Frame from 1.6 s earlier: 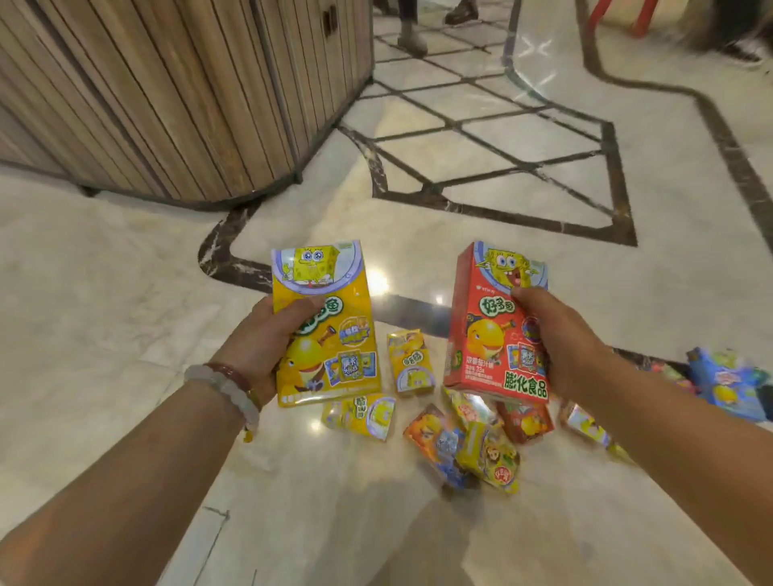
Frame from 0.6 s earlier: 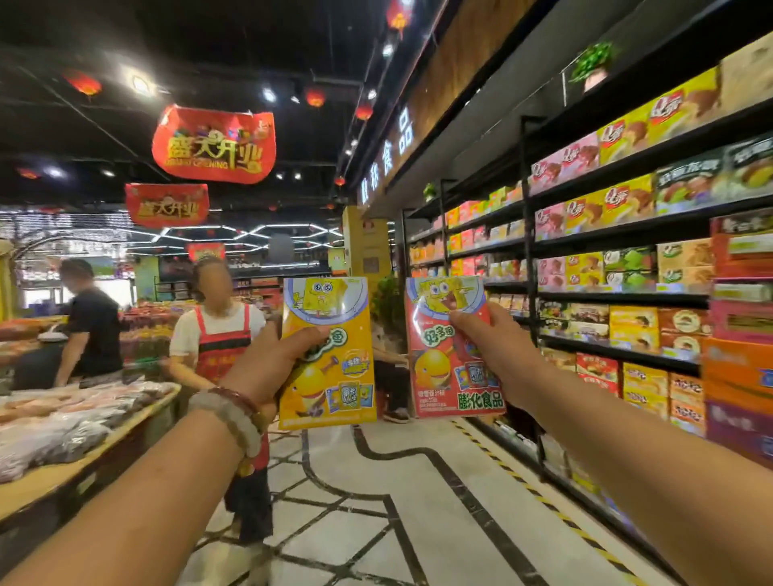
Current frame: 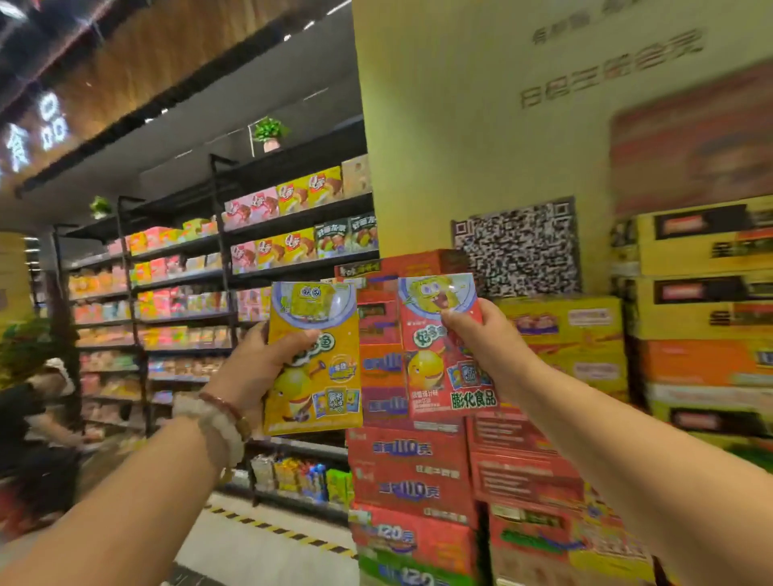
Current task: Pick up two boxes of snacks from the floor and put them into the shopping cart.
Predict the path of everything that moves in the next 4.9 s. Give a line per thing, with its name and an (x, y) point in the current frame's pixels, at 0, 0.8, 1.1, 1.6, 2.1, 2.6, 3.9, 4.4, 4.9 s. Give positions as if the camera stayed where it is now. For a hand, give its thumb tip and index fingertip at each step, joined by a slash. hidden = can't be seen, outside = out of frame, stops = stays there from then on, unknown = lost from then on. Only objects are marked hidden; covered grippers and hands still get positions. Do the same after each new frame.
yellow SpongeBob snack box: (314, 356) outside outside hidden hidden hidden hidden hidden hidden
red SpongeBob snack box: (447, 343) outside hidden hidden hidden hidden hidden hidden hidden
left hand: (340, 332)/(333, 314) outside outside unknown
right hand: (451, 304)/(456, 298) outside unknown

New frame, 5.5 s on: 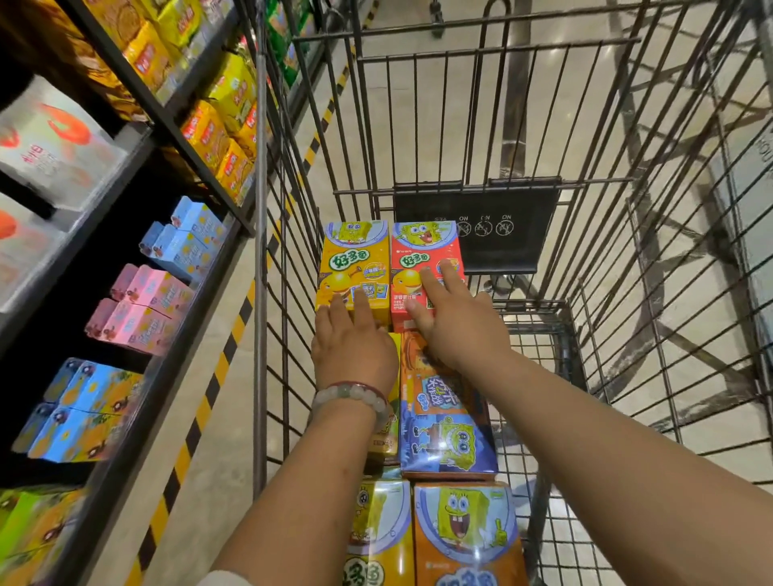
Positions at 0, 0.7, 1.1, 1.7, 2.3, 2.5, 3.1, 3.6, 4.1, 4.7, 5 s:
yellow SpongeBob snack box: (354, 268) (354, 287) (354, 287) (354, 287) hidden hidden hidden hidden hidden hidden hidden
left hand: (375, 320)/(355, 281) (422, 148)/(434, 87) unknown
right hand: (407, 298)/(422, 260) (459, 219)/(425, 139) unknown

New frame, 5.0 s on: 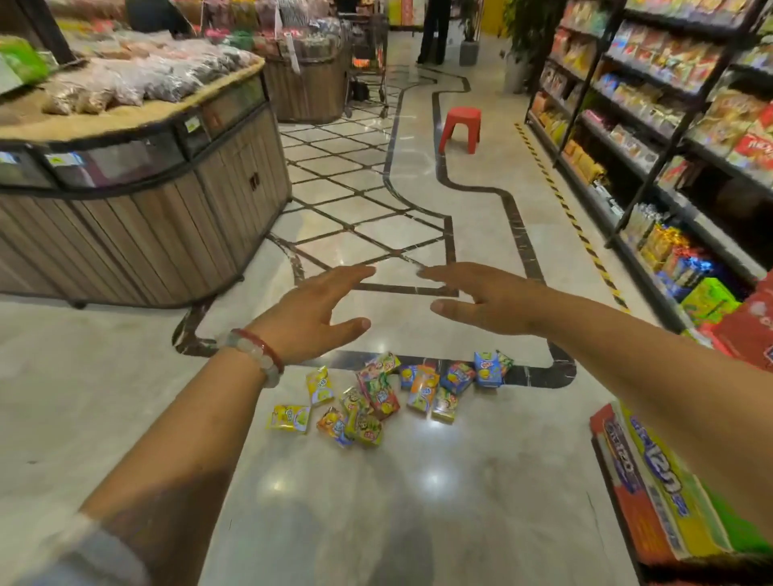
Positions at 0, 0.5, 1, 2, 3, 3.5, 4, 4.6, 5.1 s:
yellow chocolate mushroom snack box: (364, 426) (364, 426) (364, 426) (364, 428) (363, 421) (355, 405) (344, 316) (337, 69) outside
green and red snack box: (382, 395) (382, 395) (382, 395) (381, 395) (381, 404) (377, 397) (375, 314) (403, 75) outside
left hand: (376, 317)/(377, 263) (359, 297)/(359, 278) (363, 374)/(360, 364) (359, 423)/(346, 413) (356, 406)/(350, 406) (345, 386)/(346, 393) (342, 314)/(340, 309) (329, 56)/(328, 53) outside
right hand: (430, 299)/(416, 265) (393, 283)/(386, 265) (391, 360)/(388, 347) (382, 397)/(388, 387) (380, 399)/(382, 395) (378, 389)/(377, 388) (375, 311)/(372, 309) (405, 54)/(407, 57) outside

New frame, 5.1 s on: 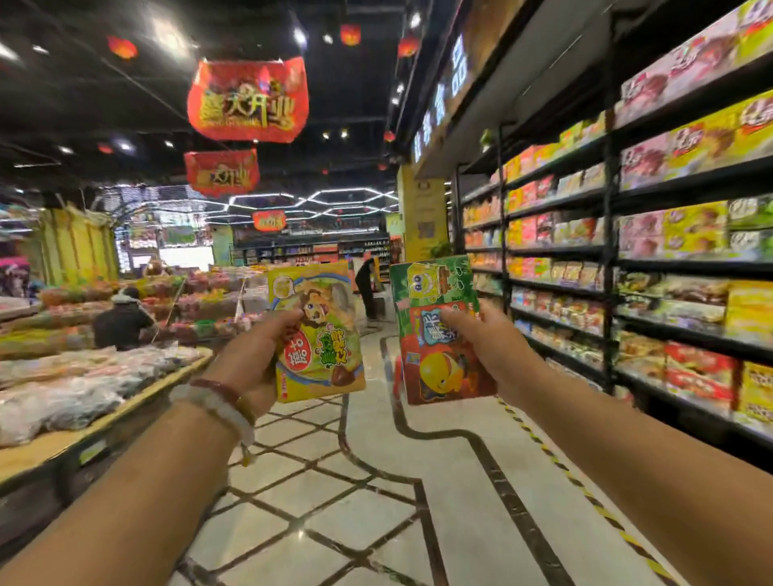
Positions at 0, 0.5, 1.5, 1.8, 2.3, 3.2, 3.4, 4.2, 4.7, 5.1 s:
yellow chocolate mushroom snack box: (316, 330) (485, 362) hidden hidden hidden hidden hidden hidden hidden hidden
green and red snack box: (442, 329) (732, 388) hidden hidden hidden hidden hidden hidden hidden hidden
left hand: (307, 310)/(324, 313) (473, 333)/(499, 343) unknown
right hand: (444, 303)/(451, 304) (742, 353)/(760, 351) unknown

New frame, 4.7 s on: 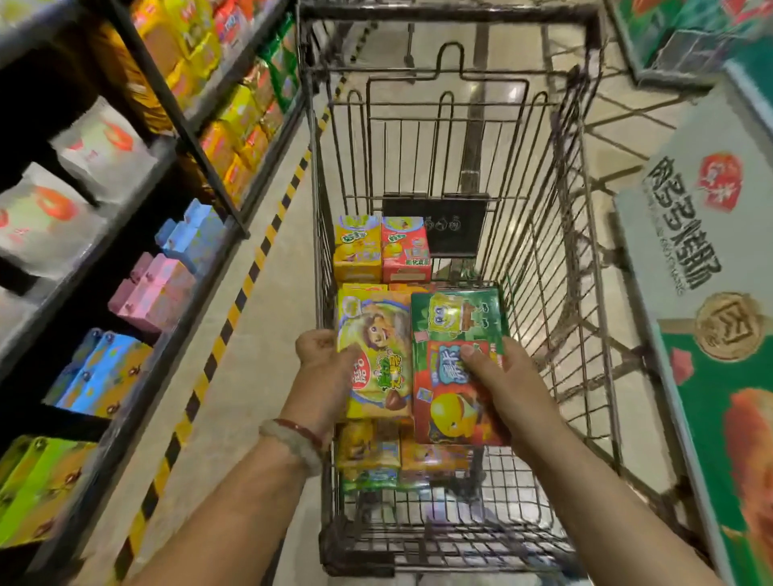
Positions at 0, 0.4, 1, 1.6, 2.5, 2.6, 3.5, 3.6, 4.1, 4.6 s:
yellow chocolate mushroom snack box: (374, 353) (379, 301) (358, 294) (361, 305) (361, 305) (361, 305) hidden hidden hidden hidden
green and red snack box: (460, 366) (436, 306) (410, 303) (420, 303) (420, 303) (420, 303) hidden hidden hidden hidden
left hand: (355, 342)/(337, 336) (368, 296)/(350, 287) (376, 310)/(369, 292) (353, 218)/(364, 190) unknown
right hand: (455, 342)/(463, 338) (435, 298)/(436, 302) (417, 293)/(431, 285) (471, 194)/(473, 176) unknown

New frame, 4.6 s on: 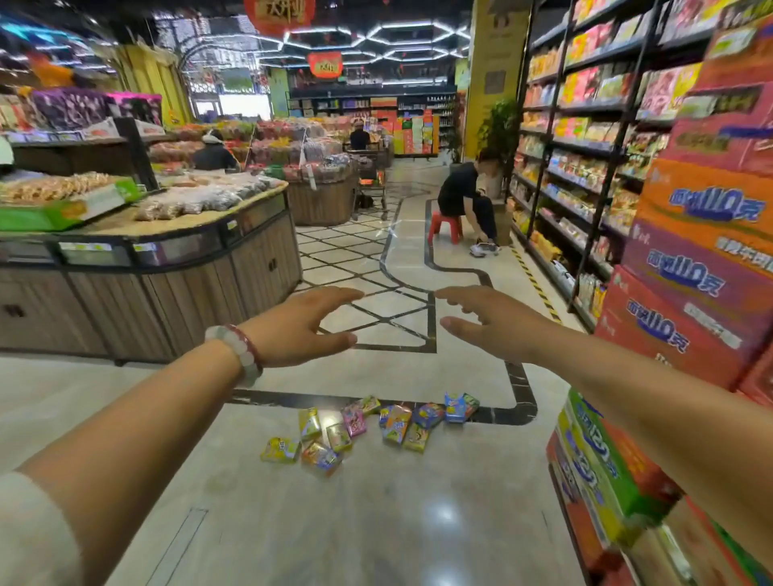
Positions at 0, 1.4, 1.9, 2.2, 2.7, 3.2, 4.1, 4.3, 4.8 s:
orange and blue snack box: (320, 457) (320, 457) (320, 457) (320, 458) (316, 459) (316, 459) (290, 385) (279, 319) (279, 159)
yellow chocolate mushroom snack box: (338, 436) (338, 436) (338, 436) (337, 438) (338, 446) (338, 452) (332, 387) (322, 327) (340, 167)
left hand: (359, 329)/(368, 282) (300, 408)/(296, 404) (312, 451)/(308, 457) (317, 455)/(303, 461) (316, 456)/(305, 458) (322, 453)/(305, 457) (291, 379)/(284, 379) (281, 311)/(272, 312) (281, 156)/(280, 151)
right hand: (439, 313)/(430, 285) (334, 389)/(335, 392) (337, 433)/(339, 428) (334, 443)/(337, 430) (334, 446)/(337, 428) (331, 445)/(336, 443) (324, 375)/(329, 374) (316, 315)/(318, 313) (331, 155)/(334, 154)

